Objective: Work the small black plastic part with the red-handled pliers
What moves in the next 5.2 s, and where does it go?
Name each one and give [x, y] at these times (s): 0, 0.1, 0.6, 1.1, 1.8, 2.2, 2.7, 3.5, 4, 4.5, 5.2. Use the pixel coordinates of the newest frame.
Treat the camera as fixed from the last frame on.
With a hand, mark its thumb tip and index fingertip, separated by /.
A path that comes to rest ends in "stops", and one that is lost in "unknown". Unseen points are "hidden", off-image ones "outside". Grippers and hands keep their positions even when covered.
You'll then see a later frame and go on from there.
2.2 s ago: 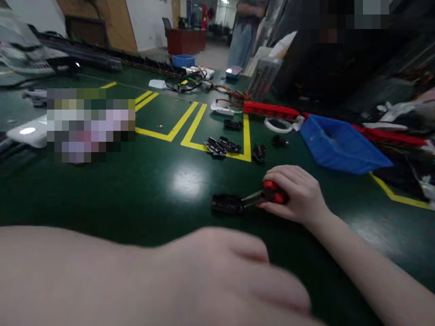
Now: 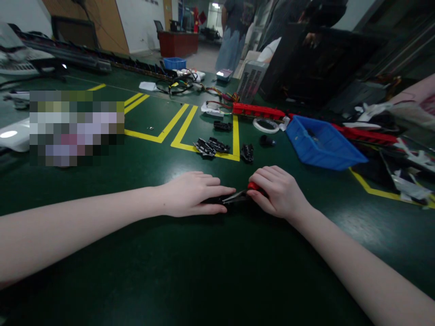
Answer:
left hand: [225, 209]/[235, 192] [225, 209]/[237, 194] [224, 210]/[235, 196] [224, 208]/[230, 200] [224, 212]/[235, 197] [221, 213]/[234, 198] [223, 211]/[235, 196] [225, 206]/[239, 190] [224, 206]/[237, 190] [225, 207]/[236, 192] [223, 209]/[237, 195]
right hand: [245, 189]/[251, 189] [245, 189]/[251, 189] [248, 187]/[252, 185] [248, 186]/[252, 184] [246, 190]/[252, 190] [245, 190]/[251, 190] [247, 188]/[251, 184] [251, 184]/[254, 182] [250, 184]/[253, 184] [239, 199]/[250, 186] [239, 198]/[252, 185]

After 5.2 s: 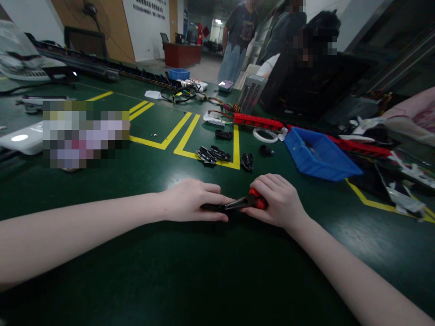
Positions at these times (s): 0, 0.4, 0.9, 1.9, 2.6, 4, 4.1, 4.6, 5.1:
red-handled needle-nose pliers: [251, 200] [251, 198] [250, 197] [252, 197] [251, 199] [277, 206] [278, 203] [274, 216] [272, 218]
small black plastic part: [215, 207] [215, 197] [215, 196] [215, 196] [215, 197] [219, 203] [219, 203] stops
left hand: [224, 217]/[237, 204] [223, 213]/[227, 202] [223, 212]/[220, 205] [224, 211]/[224, 204] [223, 211]/[224, 204] [223, 214]/[227, 209] stops
right hand: [239, 206]/[251, 194] [240, 204]/[252, 193] [239, 204]/[252, 191] [239, 204]/[253, 195] [237, 206]/[252, 197] [284, 218]/[288, 195] [285, 216]/[292, 191] [279, 230]/[290, 202] [274, 229]/[285, 210]

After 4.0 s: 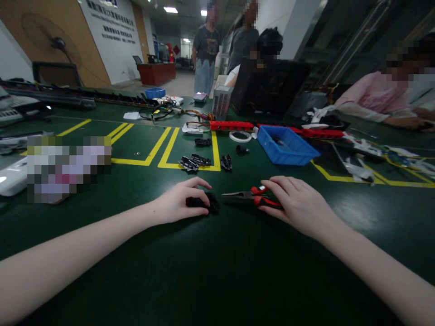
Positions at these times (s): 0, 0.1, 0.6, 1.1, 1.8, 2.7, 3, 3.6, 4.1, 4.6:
red-handled needle-nose pliers: [254, 196] [253, 192] [251, 205] [250, 207] [247, 212] [247, 213] stops
right hand: [261, 205]/[261, 184] [260, 203]/[262, 181] [257, 215]/[261, 189] [253, 216]/[258, 197] [252, 220]/[255, 202] [252, 221]/[254, 204] [253, 221]/[253, 203] [254, 219]/[254, 198] [253, 223]/[256, 204] [254, 224]/[256, 205]

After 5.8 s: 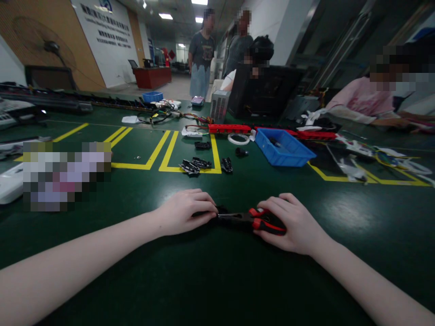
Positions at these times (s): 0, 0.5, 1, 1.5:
left hand: [213, 216]/[217, 215] [215, 216]/[217, 218] [213, 225]/[217, 219] [213, 224]/[219, 218]

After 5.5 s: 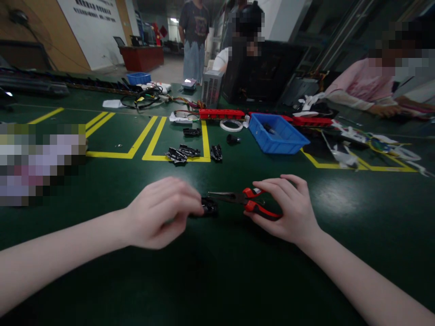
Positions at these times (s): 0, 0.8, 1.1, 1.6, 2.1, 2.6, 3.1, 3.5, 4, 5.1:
red-handled needle-nose pliers: [247, 199] [238, 208] [237, 210] [239, 208] [239, 210] [240, 210] stops
small black plastic part: [204, 207] [194, 209] [195, 209] [194, 209] [196, 208] [196, 206] [196, 206] [196, 206] [195, 207] [200, 205]
left hand: [193, 215]/[203, 199] [197, 214]/[213, 198] [197, 214]/[212, 199] [197, 217]/[202, 208] [198, 216]/[200, 210] [198, 216]/[201, 211] [200, 217]/[202, 210] [199, 217]/[201, 211] [199, 215]/[202, 212] [199, 211]/[206, 210]
right hand: [250, 208]/[252, 186] [243, 217]/[242, 195] [242, 220]/[241, 198] [244, 216]/[244, 193] [244, 219]/[243, 198] [244, 220]/[242, 196] [246, 219]/[242, 197] [243, 220]/[240, 196] [245, 222]/[238, 196] [248, 220]/[241, 193]

